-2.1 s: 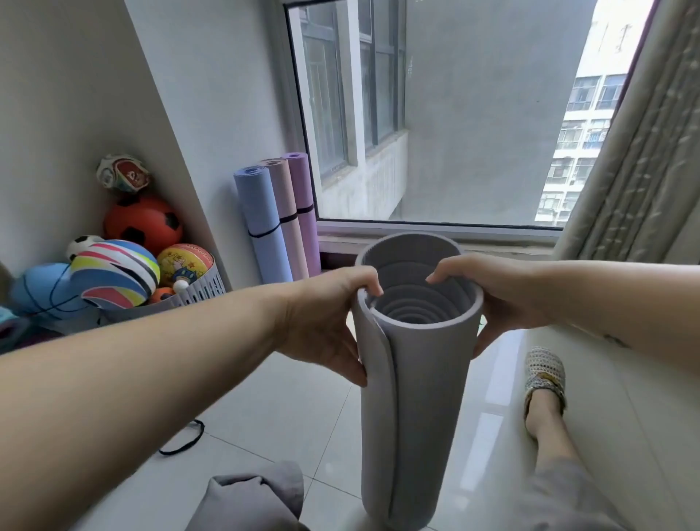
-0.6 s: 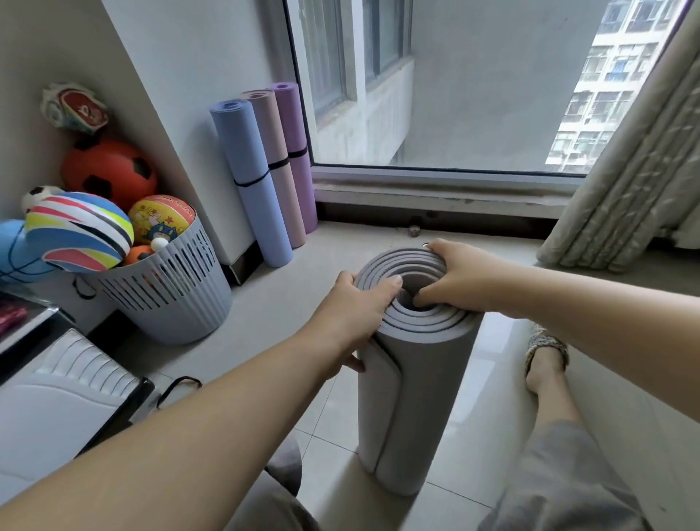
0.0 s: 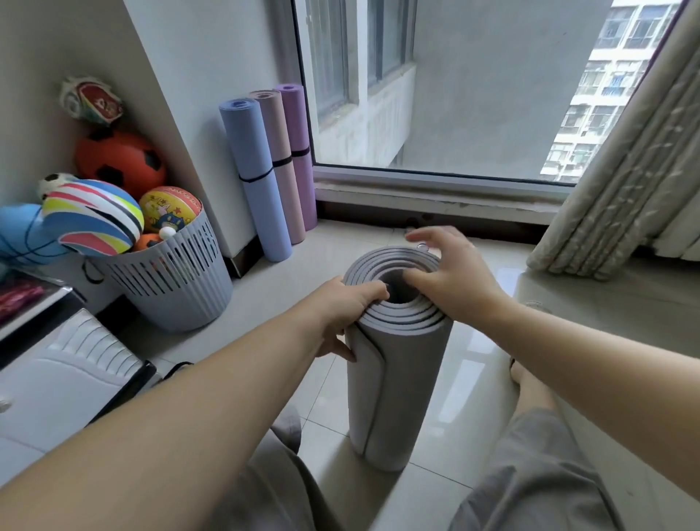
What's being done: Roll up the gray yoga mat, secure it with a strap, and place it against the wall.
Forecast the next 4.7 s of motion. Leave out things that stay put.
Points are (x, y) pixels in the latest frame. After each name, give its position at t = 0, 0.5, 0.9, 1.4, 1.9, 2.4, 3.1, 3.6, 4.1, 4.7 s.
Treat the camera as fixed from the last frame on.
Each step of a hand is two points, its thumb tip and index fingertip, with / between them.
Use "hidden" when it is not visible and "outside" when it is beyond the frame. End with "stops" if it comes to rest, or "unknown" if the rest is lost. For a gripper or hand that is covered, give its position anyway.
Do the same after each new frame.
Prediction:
gray yoga mat: (392, 359) (389, 353) (389, 342) (398, 331) (413, 319) (421, 317) (401, 328) (402, 322) (394, 316) (385, 318)
left hand: (390, 295)/(375, 293) (379, 285)/(360, 285) (358, 322)/(382, 290) (372, 300)/(396, 276) (397, 277)/(405, 269) (430, 271)/(425, 261) (423, 309)/(416, 216) (429, 301)/(405, 223) (429, 287)/(399, 221) (396, 255)/(386, 226)
right hand: (404, 269)/(401, 240) (376, 359)/(383, 299) (382, 326)/(390, 266) (393, 309)/(403, 255) (407, 294)/(421, 246) (414, 304)/(425, 245) (397, 314)/(394, 252) (409, 290)/(402, 259) (390, 262)/(393, 264) (387, 309)/(381, 261)

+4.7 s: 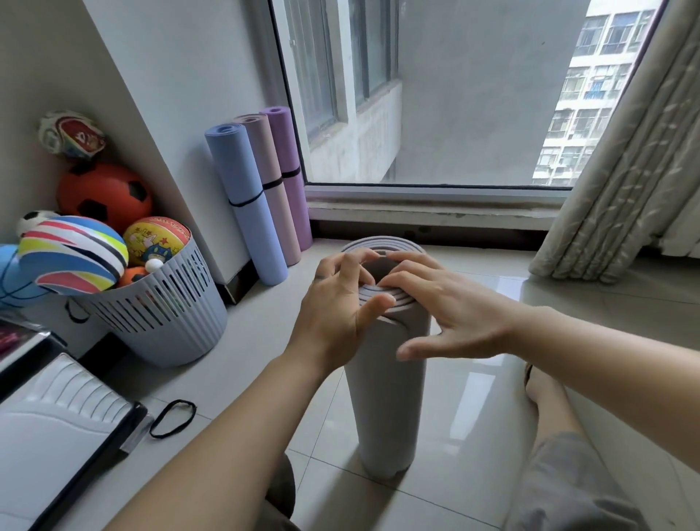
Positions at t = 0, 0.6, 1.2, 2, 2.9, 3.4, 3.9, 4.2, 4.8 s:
gray yoga mat: (386, 359) (273, 341) (224, 378) (271, 355) (297, 458) outside (305, 523) stops
black elastic strap: (173, 418) (173, 418) (173, 418) hidden (223, 446) outside (179, 377) (200, 379) (196, 453)
left hand: (393, 289)/(380, 250) (239, 384)/(215, 321) (172, 422)/(169, 399) (169, 446)/(179, 445) (254, 342)/(265, 380) (243, 444)/(253, 479) (143, 351)/(167, 352) (125, 393)/(149, 406) (151, 458)/(172, 460)
right hand: (388, 350)/(378, 290) (252, 377)/(221, 341) (172, 415)/(173, 401) (217, 404)/(216, 396) (218, 431)/(267, 380) outside/(267, 500) (181, 329)/(170, 316) (185, 319)/(179, 341) (147, 427)/(161, 429)

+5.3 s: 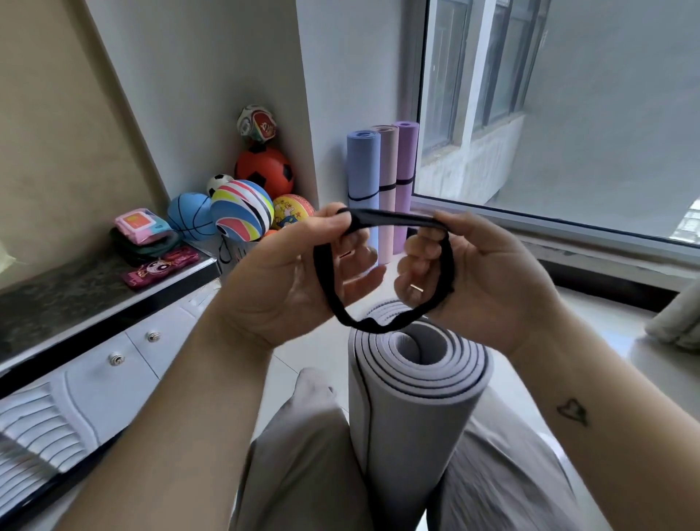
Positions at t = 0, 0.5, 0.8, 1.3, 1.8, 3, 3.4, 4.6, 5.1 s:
black elastic strap: (383, 270) (405, 243) (433, 243) (431, 280) (417, 291) (403, 287) (421, 316) hidden hidden
left hand: (350, 232)/(356, 219) (295, 210)/(308, 228) (326, 223)/(339, 224) (360, 253)/(367, 257) (366, 242)/(385, 256) (408, 286)/(414, 235) (413, 337)/(414, 330) unknown
right hand: (433, 213)/(443, 236) (516, 219)/(525, 248) (547, 223)/(545, 227) (498, 244)/(496, 259) (432, 272)/(444, 231) (443, 282)/(436, 298) (440, 330)/(436, 332) unknown

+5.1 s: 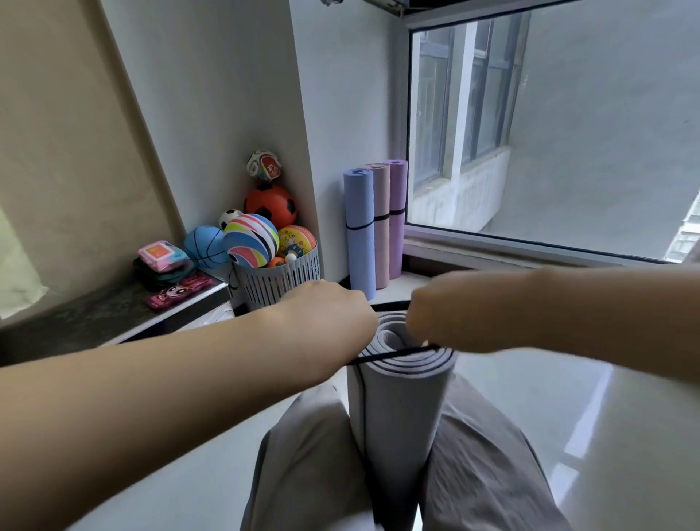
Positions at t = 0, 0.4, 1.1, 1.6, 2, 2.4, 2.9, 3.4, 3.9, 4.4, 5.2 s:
gray yoga mat: (398, 411) (398, 411) (398, 411) (398, 411) (398, 411) (398, 411) (398, 411) (377, 389) (378, 389) (389, 380) (386, 388)
black elastic strap: hidden (405, 375) (393, 340) (397, 390) (387, 474) (381, 526) (387, 500) (388, 451) (392, 466) (390, 441) (381, 429)

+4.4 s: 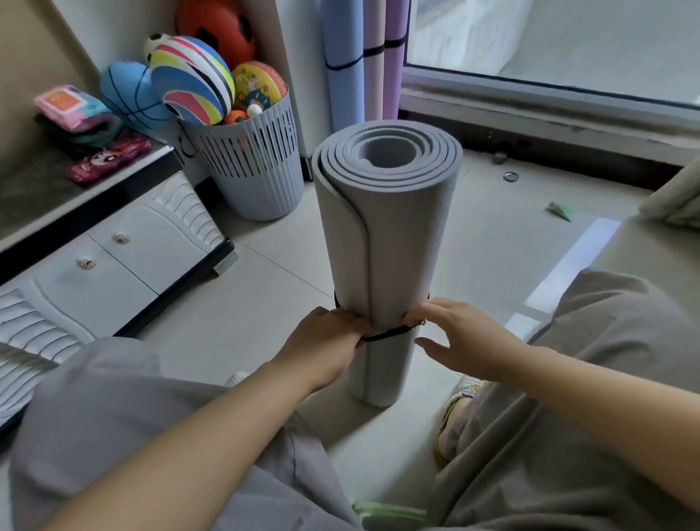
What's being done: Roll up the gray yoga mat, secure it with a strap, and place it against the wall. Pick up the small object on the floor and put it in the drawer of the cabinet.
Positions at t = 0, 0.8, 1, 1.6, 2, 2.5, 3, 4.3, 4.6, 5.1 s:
gray yoga mat: (383, 261) (380, 270) (376, 279) (377, 224) (348, 105) (331, 95) (319, 106) (325, 182) stops
left hand: (365, 329)/(369, 330) (334, 277)/(340, 288) (300, 163)/(323, 211) (353, 97)/(355, 117) (331, 25)/(324, 14) outside (323, 2)/outside (440, 115)/(444, 115) (463, 146)/(467, 148) (477, 155)/(480, 158)
right hand: (415, 338)/(401, 324) (406, 236)/(382, 168) (405, 263)/(372, 181) (413, 153)/(387, 101) (363, 73)/(354, 35) (333, 33)/(328, 1) (321, 17)/outside (454, 147)/(453, 149) (503, 173)/(509, 166) (504, 163)/(509, 160)

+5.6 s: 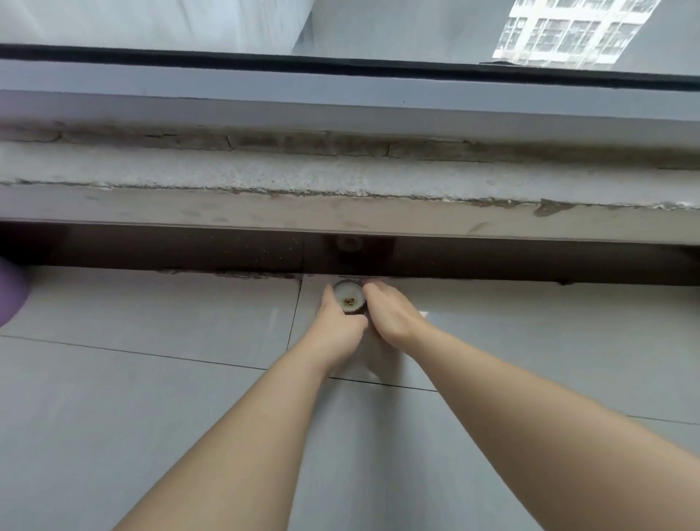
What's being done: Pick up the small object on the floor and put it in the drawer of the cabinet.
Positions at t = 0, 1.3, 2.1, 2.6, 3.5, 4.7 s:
small round candle tin: (348, 297) outside outside outside outside hidden
small green tube: hidden outside outside outside (539, 464) hidden
left hand: (362, 319)/(330, 278) outside outside outside outside/(341, 525) unknown

